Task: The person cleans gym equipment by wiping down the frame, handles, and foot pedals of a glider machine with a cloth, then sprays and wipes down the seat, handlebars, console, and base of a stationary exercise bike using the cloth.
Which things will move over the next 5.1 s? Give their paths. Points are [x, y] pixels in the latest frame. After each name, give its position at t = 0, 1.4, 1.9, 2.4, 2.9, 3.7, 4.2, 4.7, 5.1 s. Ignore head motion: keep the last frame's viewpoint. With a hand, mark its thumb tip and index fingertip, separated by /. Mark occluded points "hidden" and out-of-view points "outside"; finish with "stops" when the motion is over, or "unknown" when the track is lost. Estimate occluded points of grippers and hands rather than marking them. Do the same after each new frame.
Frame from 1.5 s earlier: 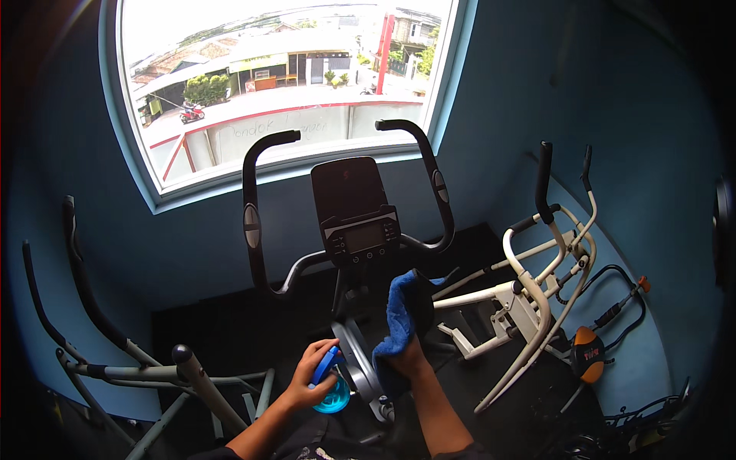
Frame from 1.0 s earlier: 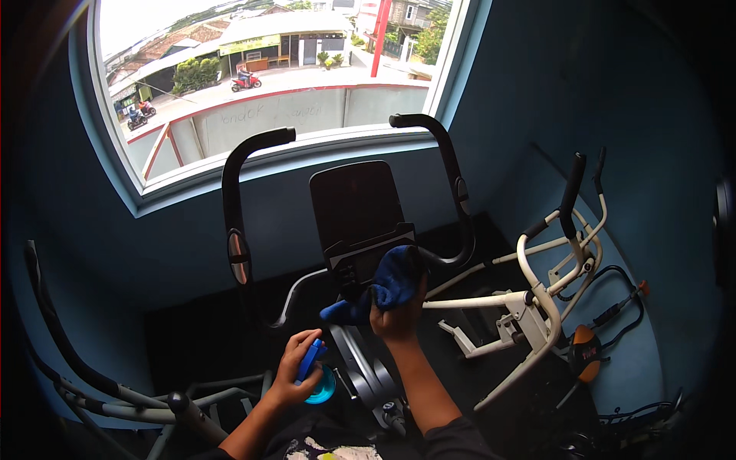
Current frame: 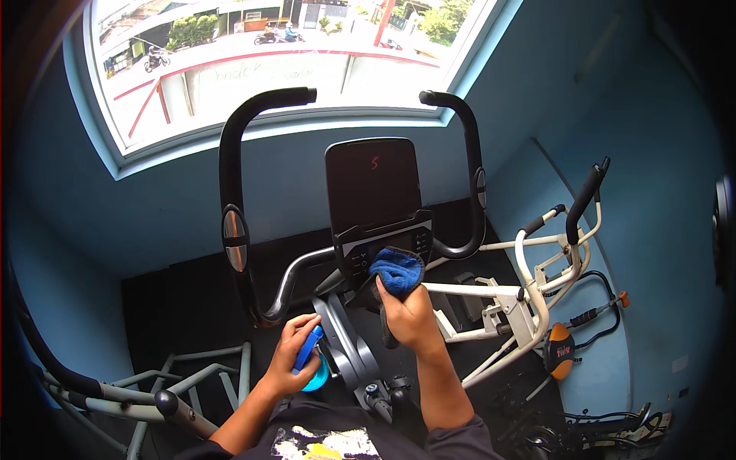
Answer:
blue spray bottle: [311, 363] [312, 362] [316, 365] [312, 362] [303, 370] [302, 368] [302, 365] [287, 374] [295, 376]
blue and grey cloth: [397, 275] [424, 282] [429, 224] [373, 276] [368, 280] [357, 258] [369, 207] [365, 187] [356, 253]
left hand: [315, 357]/[321, 320] [312, 353]/[320, 320] [316, 360]/[323, 325] [310, 353]/[317, 320] [304, 364]/[306, 329] [305, 363]/[308, 327] [304, 360]/[307, 325] [288, 366]/[288, 333] [292, 368]/[298, 336]
right hand: [377, 285]/[373, 282] [400, 293]/[410, 283] [400, 245]/[412, 219] [346, 315]/[343, 283] [350, 301]/[351, 265] [333, 287]/[330, 244] [344, 180]/[388, 139] [318, 194]/[342, 155] [347, 275]/[363, 245]

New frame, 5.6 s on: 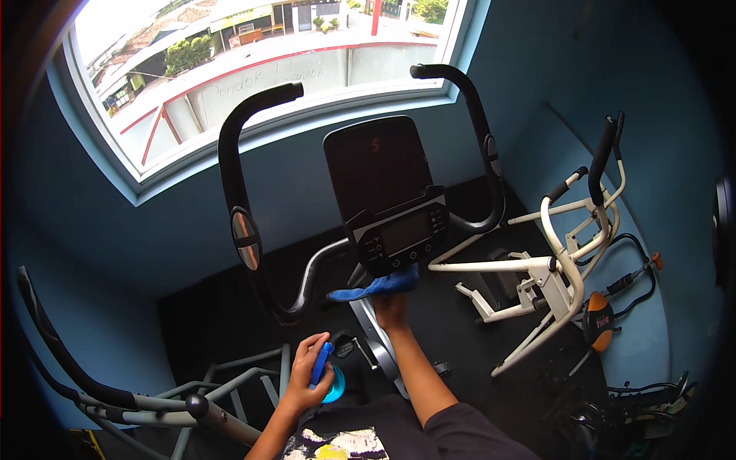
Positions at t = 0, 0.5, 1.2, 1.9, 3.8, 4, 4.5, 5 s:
blue spray bottle: [327, 376] [333, 379] [398, 422] [399, 448] [380, 411] [380, 407] [383, 412] [380, 395]
blue and grey cloth: [379, 285] [423, 295] [479, 305] [453, 322] [356, 266] [364, 259] [403, 257] [365, 279]
left hand: [327, 370]/[328, 338] [332, 374]/[335, 345] [397, 415]/[395, 391] [394, 441]/[374, 430] [384, 413]/[368, 404] [384, 408]/[367, 399] [385, 414]/[370, 404] [381, 397]/[368, 385]
right hand: [368, 282]/[375, 266] [360, 267]/[375, 252] [451, 331]/[459, 318] [454, 317]/[464, 295] [364, 276]/[361, 272] [358, 275]/[360, 268] [390, 260]/[379, 254] [364, 280]/[356, 272]

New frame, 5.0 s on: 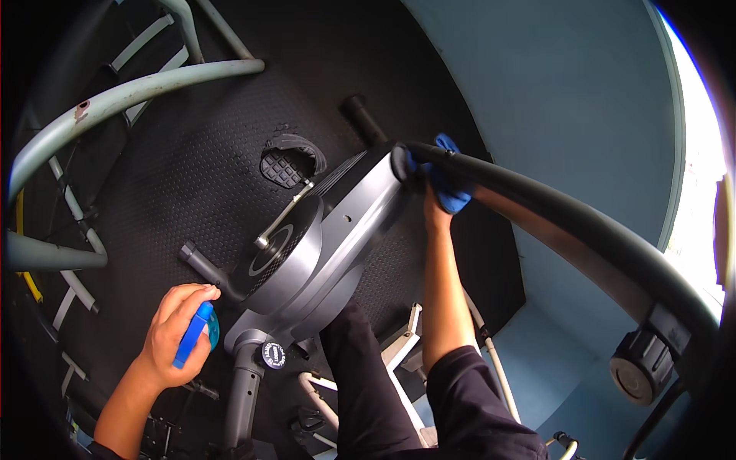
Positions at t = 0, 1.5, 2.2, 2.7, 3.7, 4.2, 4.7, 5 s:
blue spray bottle: [201, 332] [186, 305] [196, 306] [188, 303] [168, 345] [173, 350] [178, 355] [177, 363]
blue and grey cloth: [445, 176] [343, 208] [314, 224] [354, 205] [299, 203] [247, 272] [332, 209] [300, 244]
black strapped bike pedal: [290, 161] [290, 161] [302, 186] [297, 160] stops
left hand: [200, 332]/[210, 292] [212, 323]/[217, 280] [217, 323]/[224, 283] [213, 324]/[218, 282] [191, 354]/[179, 313] unknown
right hand: [445, 175]/[454, 156] [343, 200]/[348, 178] [309, 205]/[301, 187] [346, 222]/[350, 200] [305, 227]/[311, 222] [232, 291]/[242, 284] [308, 234]/[321, 214] [274, 279]/[289, 249]

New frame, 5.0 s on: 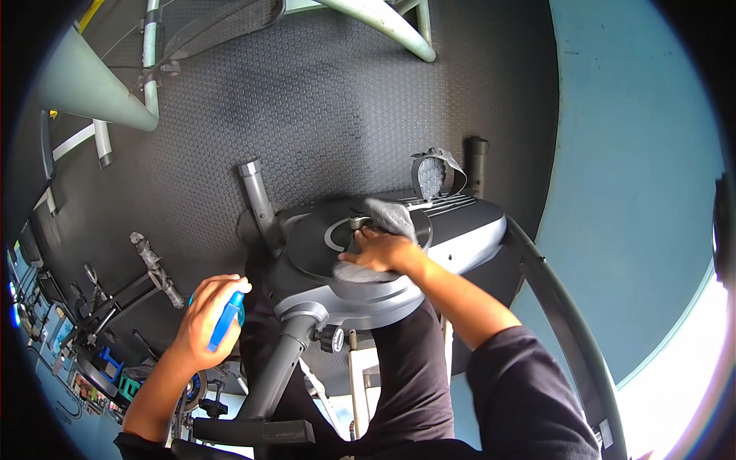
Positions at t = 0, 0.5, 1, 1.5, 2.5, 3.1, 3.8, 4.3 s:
blue spray bottle: [223, 313] [234, 317] [212, 329] [212, 309] [279, 310] [284, 304] [247, 248] [245, 291]
blue and grey cloth: [379, 239] [368, 259] [323, 246] [390, 248] [459, 258] [379, 305] [354, 308] [348, 304]
left hand: [232, 323]/[242, 287] [247, 329]/[259, 293] [226, 337]/[232, 303] [230, 315]/[234, 282] [272, 303]/[316, 277] [281, 301]/[329, 292] [247, 263]/[266, 237] [259, 287]/[277, 270]
right hand: [341, 258]/[361, 234] [343, 278]/[332, 255] [316, 269]/[301, 248] [311, 272]/[324, 245] [408, 266]/[448, 243] [367, 312]/[388, 288] [322, 299]/[353, 297] [328, 298]/[359, 293]

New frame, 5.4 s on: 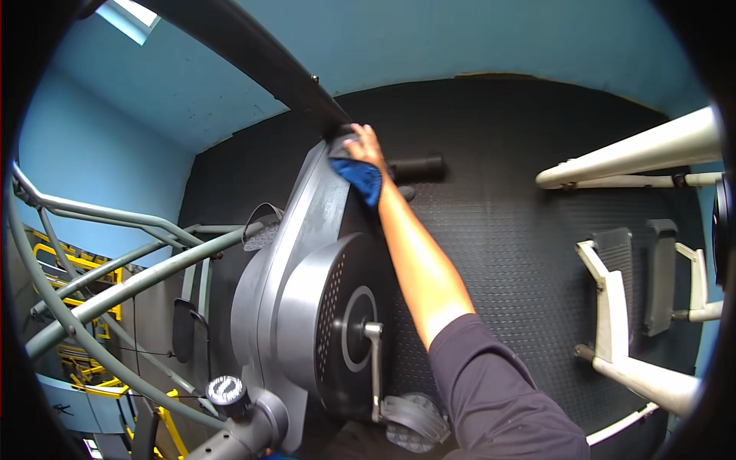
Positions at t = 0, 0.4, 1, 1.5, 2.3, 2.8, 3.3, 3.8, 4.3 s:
blue and grey cloth: [357, 168] [377, 203] [333, 216] [363, 269] [371, 300] [352, 383] [329, 376] [335, 322] [311, 392]
left hand: outside/[254, 447] outside outside/[247, 457] outside/[235, 435] outside/[225, 436] outside/[238, 416] outside/[235, 409] stops
right hand: [339, 149]/[349, 129] [363, 169]/[350, 170] [316, 230]/[333, 213] [342, 294]/[356, 265] [344, 322]/[360, 286] [349, 392]/[357, 369] [308, 395]/[326, 357] [308, 316]/[328, 288] [264, 392]/[267, 351]

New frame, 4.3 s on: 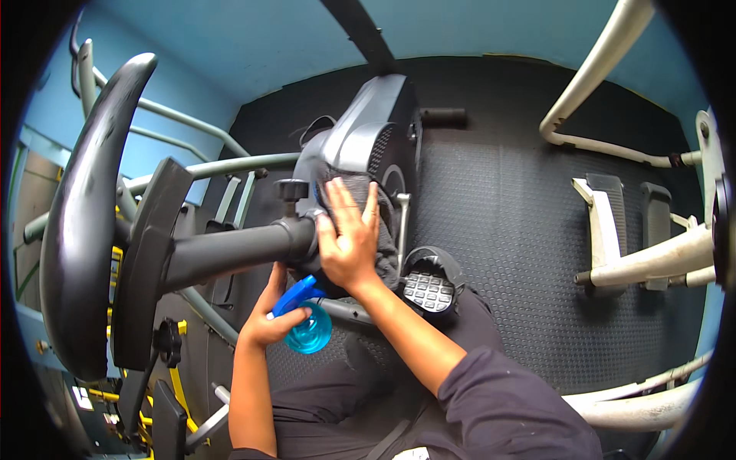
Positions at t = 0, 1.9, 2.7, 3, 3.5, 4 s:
blue spray bottle: [305, 319] [275, 319] [311, 314] [340, 309] [384, 342] [411, 331]
blue and grey cloth: [359, 230] hidden [408, 303] [429, 286] [458, 372] [452, 348]
left hand: [305, 315]/[285, 250] [280, 300]/[255, 269] [319, 302]/[302, 264] [346, 305]/[356, 285] [404, 333]/[412, 315] [426, 309]/[422, 285]
right hand: [321, 224]/[335, 186] [358, 230]/[343, 231] [413, 288]/[432, 280] [442, 271]/[437, 265] [470, 328]/[470, 329] [444, 320]/[463, 314]

